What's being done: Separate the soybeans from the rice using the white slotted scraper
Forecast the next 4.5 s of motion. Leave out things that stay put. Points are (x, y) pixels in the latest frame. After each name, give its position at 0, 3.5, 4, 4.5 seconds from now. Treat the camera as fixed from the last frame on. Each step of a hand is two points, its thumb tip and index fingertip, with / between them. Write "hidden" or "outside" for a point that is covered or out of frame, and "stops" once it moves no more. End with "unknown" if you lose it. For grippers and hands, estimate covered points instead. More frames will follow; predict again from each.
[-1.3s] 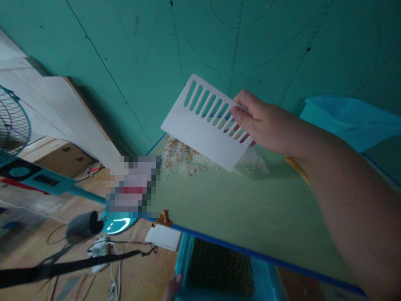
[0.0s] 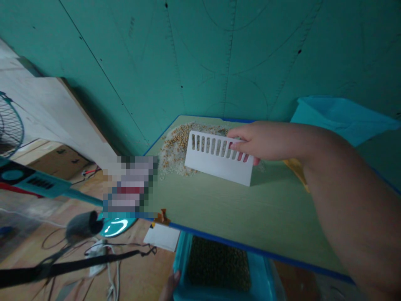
white slotted scraper: (221, 157) (208, 164) stops
pile of rice and soybeans: (180, 147) (194, 136) stops
right hand: (231, 149)/(233, 155) (221, 151)/(221, 157) (217, 147)/(208, 147) (217, 146)/(208, 148)

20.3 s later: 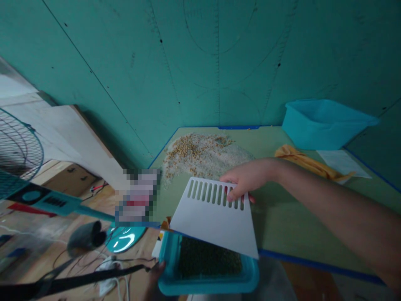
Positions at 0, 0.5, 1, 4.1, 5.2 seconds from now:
white slotted scraper: (215, 214) (225, 199) (212, 181) (212, 156) (208, 169)
teal tub of green beans: hidden (211, 263) (216, 264) (220, 264) (220, 266)
pile of rice and soybeans: (202, 154) (202, 154) (202, 154) (183, 150) (203, 154)
right hand: (229, 204)/(229, 198) (236, 189)/(232, 189) (226, 172)/(224, 170) (223, 153)/(223, 155) (217, 165)/(223, 169)

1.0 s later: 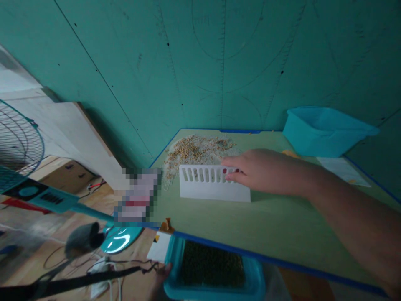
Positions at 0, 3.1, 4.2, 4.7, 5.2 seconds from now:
white slotted scraper: (214, 183) (214, 158) (210, 171) hidden hidden
pile of rice and soybeans: (199, 152) (185, 152) (204, 156) stops
left hand: (169, 260)/(163, 266) (176, 263)/(172, 269) (173, 261)/(169, 268) (170, 258)/(171, 267) (159, 249)/(167, 242)
right hand: (228, 175)/(226, 173) (225, 156)/(225, 158) (220, 168)/(225, 172) unknown

